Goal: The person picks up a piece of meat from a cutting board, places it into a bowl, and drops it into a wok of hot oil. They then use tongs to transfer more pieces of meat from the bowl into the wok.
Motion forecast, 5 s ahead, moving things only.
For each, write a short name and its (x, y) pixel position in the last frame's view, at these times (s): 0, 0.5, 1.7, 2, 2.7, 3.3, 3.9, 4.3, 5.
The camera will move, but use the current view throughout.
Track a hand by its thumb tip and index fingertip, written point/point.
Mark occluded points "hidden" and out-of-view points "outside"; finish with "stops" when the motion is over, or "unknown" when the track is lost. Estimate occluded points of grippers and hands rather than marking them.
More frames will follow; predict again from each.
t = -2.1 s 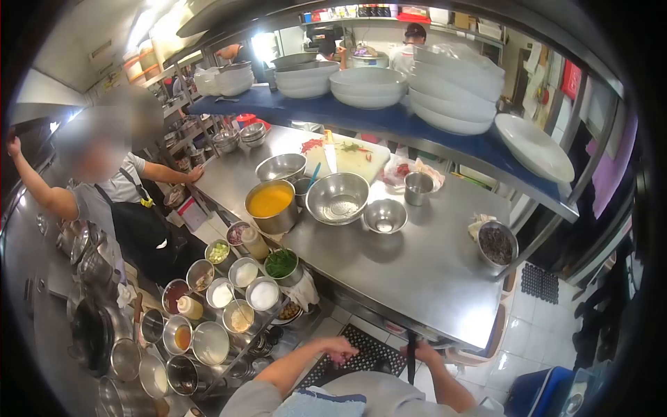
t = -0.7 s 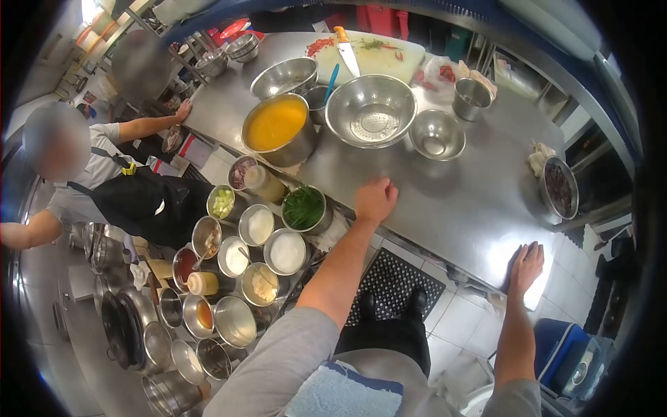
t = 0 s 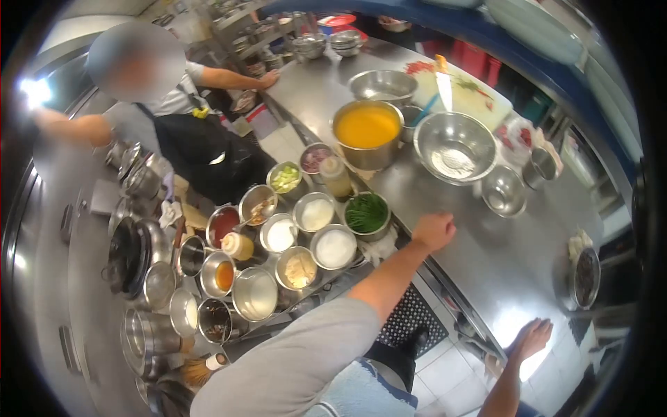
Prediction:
metal-handled fine mesh skimmer: hidden hidden outside outside outside (186, 415) (163, 412) (144, 393) (152, 385)
left hand: (452, 226)/(447, 223) (451, 227)/(446, 226) (397, 358)/(393, 354) (360, 382)/(358, 380) outside outside outside outside outside
right hand: (541, 319)/(549, 320) (541, 321)/(551, 321) (453, 331)/(452, 317) (382, 346)/(376, 334) outside outside (165, 409)/(159, 408) (171, 408)/(164, 402) (174, 406)/(169, 400)

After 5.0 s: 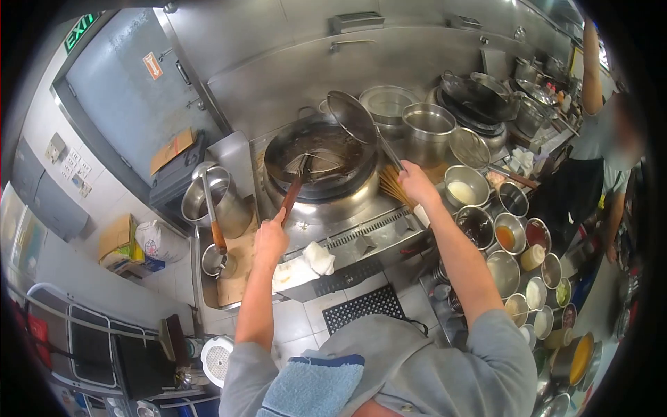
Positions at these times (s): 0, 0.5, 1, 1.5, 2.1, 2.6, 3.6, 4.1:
wooden-handled wire strainer: (300, 177) (297, 181) (300, 184) (302, 188) (305, 187) (320, 181) (304, 184) (304, 184)
metal-handled fine mesh skimmer: (352, 118) (355, 117) (310, 131) (306, 120) (338, 125) (300, 131) (308, 110) (272, 119)
left hand: (279, 231)/(282, 208) (278, 244)/(276, 221) (290, 264)/(269, 233) (290, 270)/(277, 243) (300, 263)/(290, 234) (326, 222)/(319, 198) (260, 141)/(260, 143) (250, 140)/(249, 141)
right hand: (401, 174)/(401, 164) (387, 157)/(384, 155) (358, 154)/(354, 154) (363, 154)/(362, 155) (369, 165)/(372, 166) (336, 162)/(336, 164) (379, 251)/(377, 236) (438, 338)/(438, 339)

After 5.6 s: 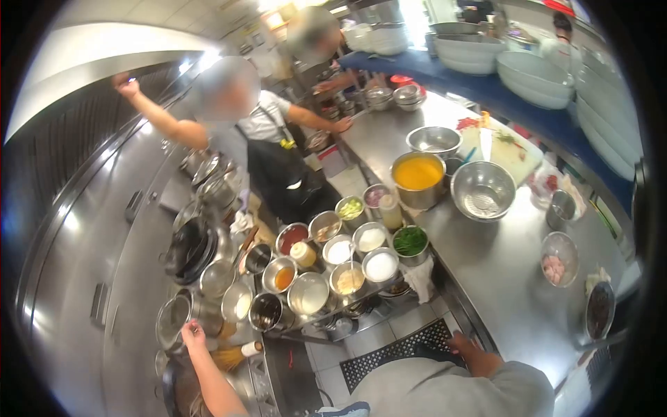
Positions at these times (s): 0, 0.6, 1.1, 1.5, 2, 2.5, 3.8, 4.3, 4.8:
small steel meat bowl: (560, 260) (560, 260) (560, 260) (560, 260) (510, 275) (336, 391) outside outside (299, 411)
metal tongs: hidden hidden hidden hidden hidden hidden outside (250, 410) (256, 376)
left hand: (190, 321)/(189, 320) (359, 369)/(357, 362) (346, 368)/(346, 366) (367, 359)/(368, 360) (394, 371)/(396, 369) outside/(340, 411) outside outside outside
right hand: (445, 343)/(450, 335) (449, 363)/(452, 358) (453, 368)/(459, 362) (546, 282)/(543, 280) (525, 295)/(524, 295) (359, 378)/(361, 378) outside (258, 411)/(256, 414) (273, 381)/(270, 380)

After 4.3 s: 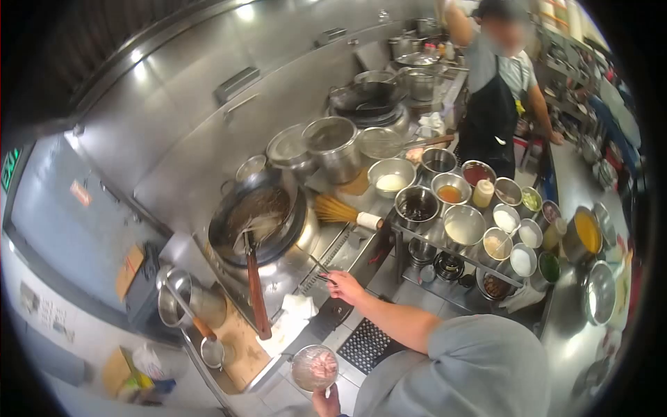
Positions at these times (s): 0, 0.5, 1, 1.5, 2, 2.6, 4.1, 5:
small steel meat bowl: (315, 368) (365, 308) (347, 280) (333, 257) (309, 223) (322, 203) (295, 262) (282, 224)
metal tongs: (321, 271) (378, 249) (354, 223) (341, 210) (338, 197) (326, 163) (254, 183) (289, 184)
raw meat piece: hidden hidden hidden hidden hidden (310, 178) (252, 205) hidden
left hand: (328, 387)/(322, 381) (378, 336)/(373, 331) (351, 311)/(341, 302) (329, 289)/(324, 277) (308, 255)/(306, 245) (319, 234)/(312, 226) (305, 288)/(303, 285) (296, 252)/(292, 256)
right hand: (329, 278)/(322, 279) (387, 266)/(385, 262) (373, 247)/(361, 234) (368, 219)/(364, 206) (364, 196)/(360, 186) (344, 158)/(350, 152) (262, 167)/(263, 164) (302, 166)/(303, 162)

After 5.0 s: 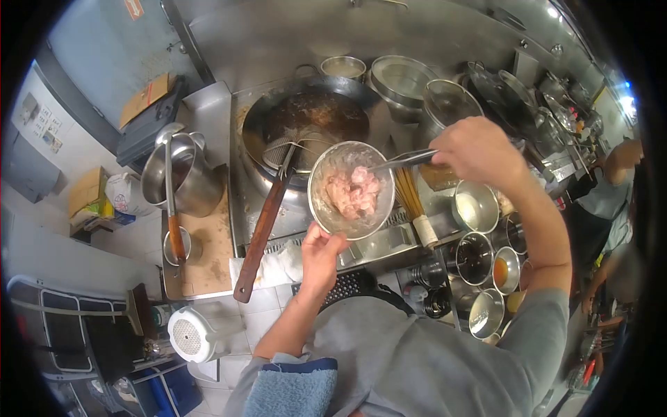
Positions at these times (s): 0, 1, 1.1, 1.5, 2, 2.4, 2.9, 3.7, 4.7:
small steel meat bowl: (351, 190) (315, 201) (321, 196) (330, 192) (310, 214) (309, 195) (319, 195) (302, 213) (317, 184)
metal tongs: (404, 161) (383, 126) (382, 169) (404, 110) (378, 114) (391, 164) (402, 107) (366, 83) (366, 76)
raw meat piece: hidden (336, 191) (342, 188) (365, 122) (365, 130) hidden hidden hidden hidden
raw meat piece: hidden hidden hidden hidden hidden (333, 202) (349, 121) hidden hidden
left hand: (342, 236)/(335, 239) (314, 244)/(307, 249) (319, 242)/(312, 246) (325, 236)/(318, 241) (308, 257)/(301, 263) (308, 241)/(303, 248) (320, 238)/(314, 241) (306, 258)/(300, 262) (317, 228)/(310, 233)
right hand: (442, 159)/(446, 152) (428, 130)/(428, 117) (423, 170)/(428, 158) (445, 122)/(453, 114) (395, 113)/(398, 111) (430, 167)/(433, 152) (450, 114)/(452, 112) (399, 98)/(399, 92) (406, 82)/(406, 77)

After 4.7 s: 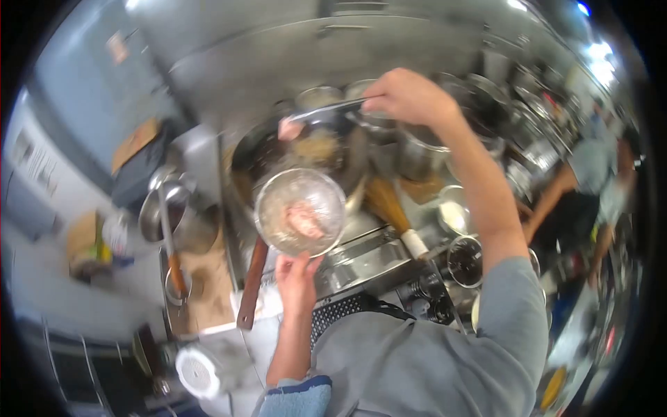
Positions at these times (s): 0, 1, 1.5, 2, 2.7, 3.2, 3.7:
small steel meat bowl: (300, 213) (321, 230) (308, 209) (304, 239) (311, 242) (317, 210) (324, 228)
metal tongs: (331, 108) (337, 210) (357, 94) (334, 138) (361, 204) (371, 181) (323, 107)
raw meat piece: hidden (308, 231) (318, 133) (314, 157) hidden hidden hidden
raw meat piece: hidden (323, 247) (316, 224) (312, 250) (320, 257) (338, 199) (305, 115)
left hand: (305, 253)/(299, 259) (316, 273)/(310, 274) (311, 249)/(305, 249) (306, 280)/(301, 273) (306, 284)/(302, 276) (317, 254)/(312, 247) (327, 269)/(320, 271)
right hand: (367, 108)/(368, 103) (378, 211)/(381, 200) (403, 97)/(402, 92) (355, 137)/(359, 132) (390, 212)/(394, 196) (406, 177)/(411, 169) (342, 98)/(342, 97)

